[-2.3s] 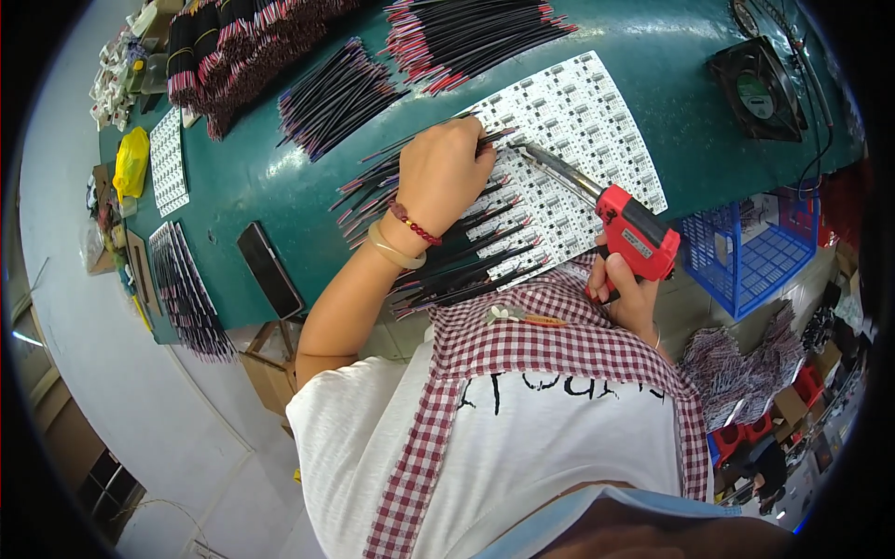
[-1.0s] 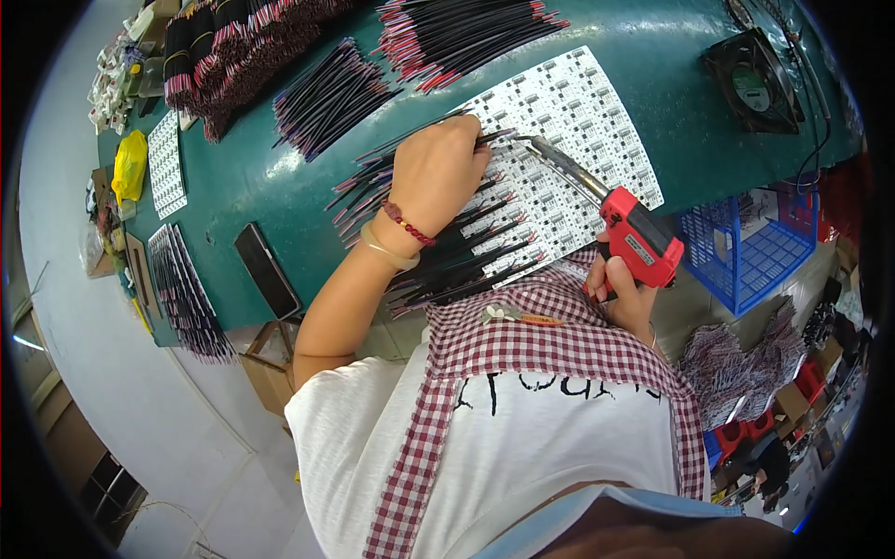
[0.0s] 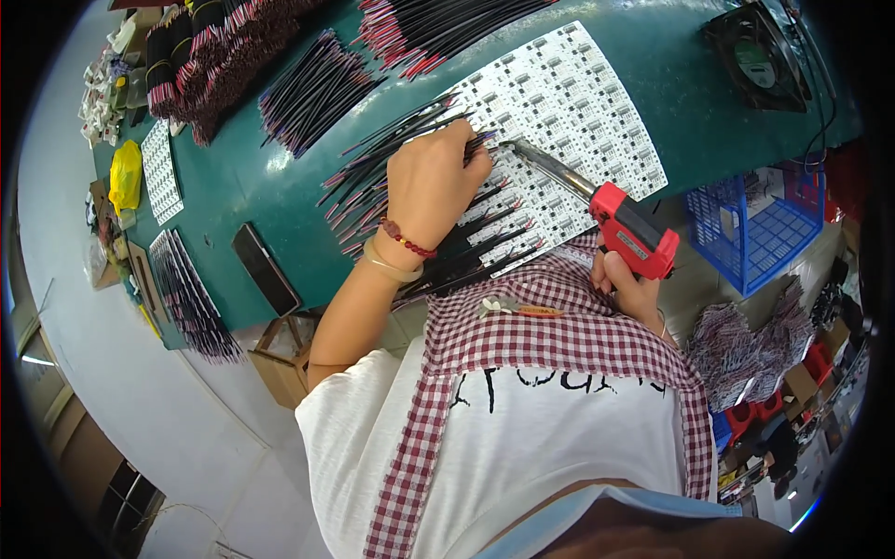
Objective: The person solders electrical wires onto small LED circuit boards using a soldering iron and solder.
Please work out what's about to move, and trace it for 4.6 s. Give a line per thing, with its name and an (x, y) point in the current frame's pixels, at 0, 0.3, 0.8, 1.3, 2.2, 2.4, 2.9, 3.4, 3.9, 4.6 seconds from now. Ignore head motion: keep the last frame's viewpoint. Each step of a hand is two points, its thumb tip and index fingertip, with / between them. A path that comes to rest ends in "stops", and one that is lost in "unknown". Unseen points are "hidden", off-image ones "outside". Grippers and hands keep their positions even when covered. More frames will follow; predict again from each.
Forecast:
red soldering gun: (625, 226) (627, 231) (635, 232) (631, 234) (645, 235) (651, 238) (646, 245) (636, 243) (635, 246) (644, 249)
small bunch of black wires with purple tips: (481, 140) (482, 140) (483, 138) (487, 136) (492, 143) (492, 144) (488, 163) (492, 160) (497, 157) (500, 152)
left hand: (478, 148)/(463, 151) (479, 150)/(463, 151) (479, 150)/(463, 151) (484, 152)/(468, 151) (487, 157)/(470, 153) (488, 156)/(469, 153) (490, 172)/(482, 170) stops
right hand: (604, 255)/(597, 240) (605, 259)/(598, 233) (611, 260)/(603, 234) (610, 261)/(602, 237) (620, 263)/(613, 233) (626, 264)/(619, 233) (628, 273)/(619, 246) (614, 273)/(608, 258) (616, 275)/(608, 252) (624, 276)/(617, 247)

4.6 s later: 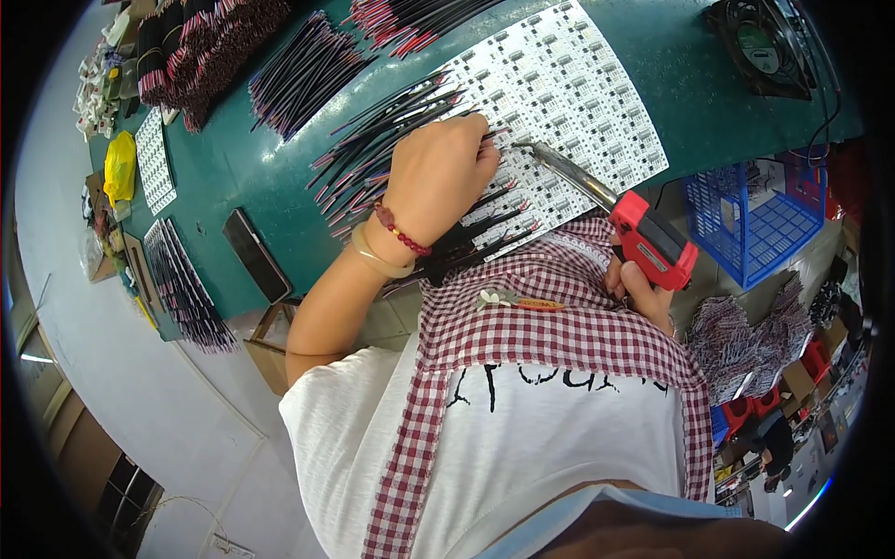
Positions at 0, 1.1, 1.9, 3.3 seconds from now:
red soldering gun: (645, 235) (650, 241) (667, 252) (643, 254)
small bunch of black wires with purple tips: (494, 133) (500, 147) (494, 183) (505, 168)
left hand: (486, 151)/(473, 153) (490, 155)/(480, 150) (504, 185)/(490, 167) (495, 169)/(489, 172)
right hand: (624, 263)/(616, 233) (622, 269)/(618, 238) (646, 277)/(638, 241) (618, 285)/(614, 271)

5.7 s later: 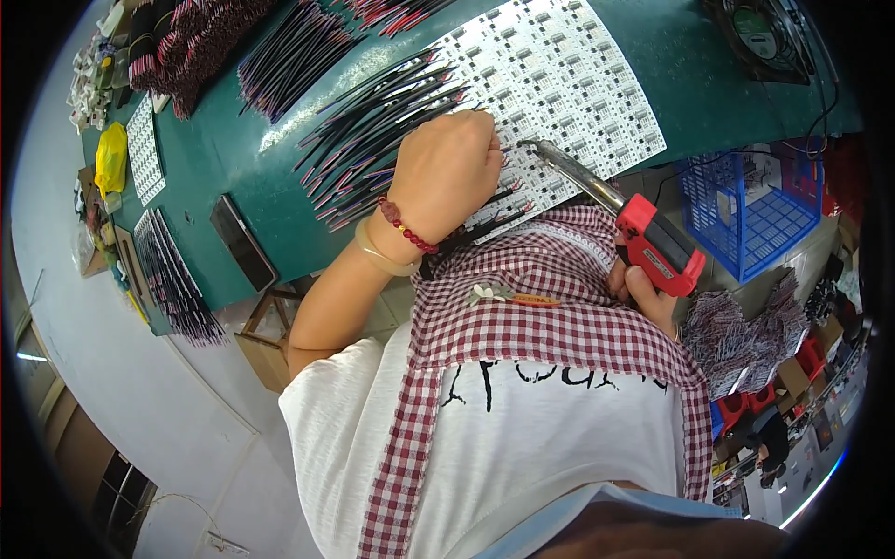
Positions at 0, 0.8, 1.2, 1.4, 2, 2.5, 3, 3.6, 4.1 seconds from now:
red soldering gun: (650, 240) (648, 218) (656, 210) (660, 209) (684, 209) (704, 209) (778, 207) (785, 200) (742, 203)
left hand: (488, 148)/(482, 150) (491, 156)/(481, 155) (493, 147)/(479, 149) (497, 148)/(482, 149) (499, 150)/(487, 149) (503, 156)/(490, 149) (519, 175)/(498, 153) (513, 165)/(496, 153) (485, 131)/(473, 139)
right hand: (624, 269)/(619, 240) (625, 248)/(620, 228) (631, 241)/(625, 217) (637, 240)/(630, 215) (665, 238)/(650, 209) (693, 236)/(670, 203) (776, 231)/(741, 188) (781, 229)/(739, 174) (744, 233)/(699, 182)

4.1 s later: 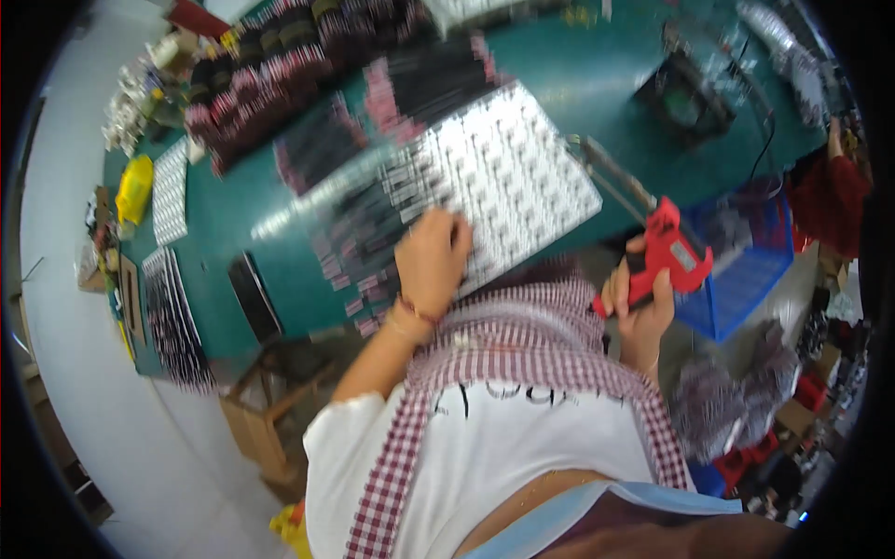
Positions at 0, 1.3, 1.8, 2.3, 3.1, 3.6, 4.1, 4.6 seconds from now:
red soldering gun: (668, 247) (595, 283) (598, 289) (602, 292) (623, 287) (612, 299) (603, 301) (604, 304)
left hand: (464, 225)/(455, 231) (469, 231)/(464, 229) (470, 231)/(463, 229) (471, 230)/(464, 228) (422, 237)/(421, 218) (478, 251)/(468, 250) (476, 252)/(467, 252) (471, 249)/(469, 250)
right hand: (673, 269)/(632, 242) (584, 308)/(572, 295) (584, 315)/(573, 296) (584, 319)/(573, 300) (610, 311)/(595, 289) (601, 326)/(585, 301) (591, 327)/(578, 312) (587, 330)/(577, 309)

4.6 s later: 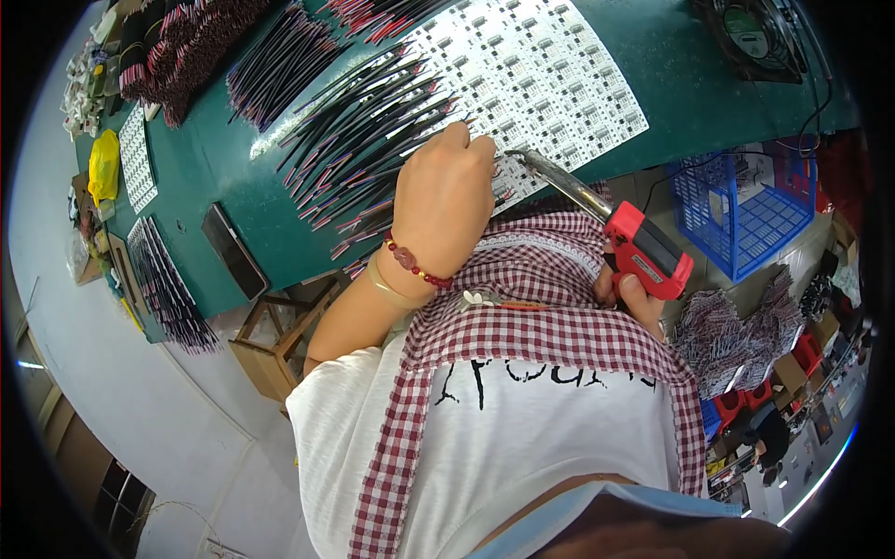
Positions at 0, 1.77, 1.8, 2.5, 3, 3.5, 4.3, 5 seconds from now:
right hand: (619, 276)/(608, 245) (620, 279)/(611, 247) (621, 280)/(611, 247) (639, 280)/(625, 242) (614, 280)/(605, 262) (626, 280)/(614, 262) (631, 282)/(618, 252) (629, 277)/(616, 246)

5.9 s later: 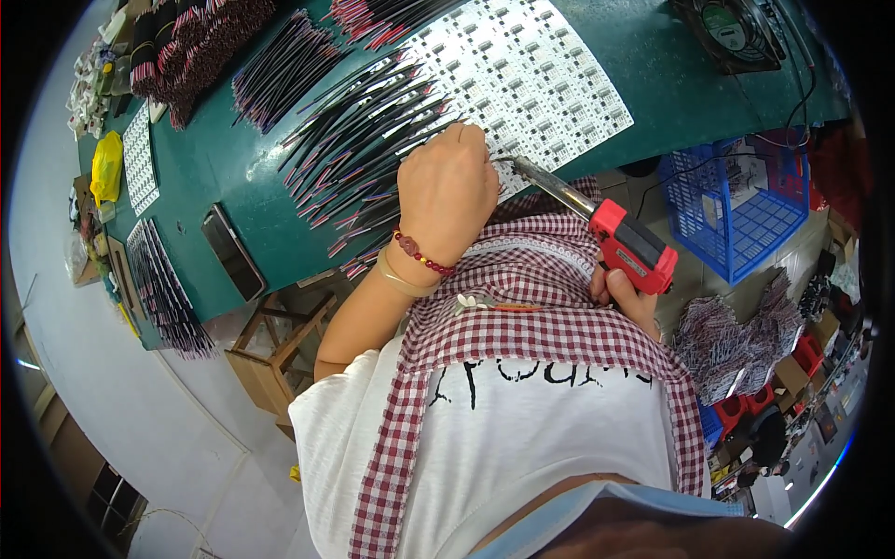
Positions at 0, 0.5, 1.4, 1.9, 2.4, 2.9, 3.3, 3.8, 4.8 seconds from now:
red soldering gun: (624, 242) (633, 242) (684, 223) (702, 217) (715, 212) (706, 225) (696, 224) (657, 236) (632, 253)
single black wire: hidden hidden hidden (289, 65) (306, 64) (407, 137) (280, 77) (490, 177) (496, 174)
left hand: (483, 161)/(474, 160) (482, 161)/(475, 161) (318, 166)/(313, 169) (312, 76)/(302, 67) (309, 68)/(303, 61) (407, 121)/(407, 111) (290, 66)/(283, 62) (485, 181)/(477, 184) (490, 178)/(478, 181)
right hand: (608, 272)/(599, 245) (617, 268)/(606, 240) (667, 246)/(645, 218) (693, 237)/(669, 206) (708, 234)/(680, 197) (696, 248)/(670, 214) (683, 249)/(657, 218) (655, 268)/(625, 242) (618, 285)/(608, 257)

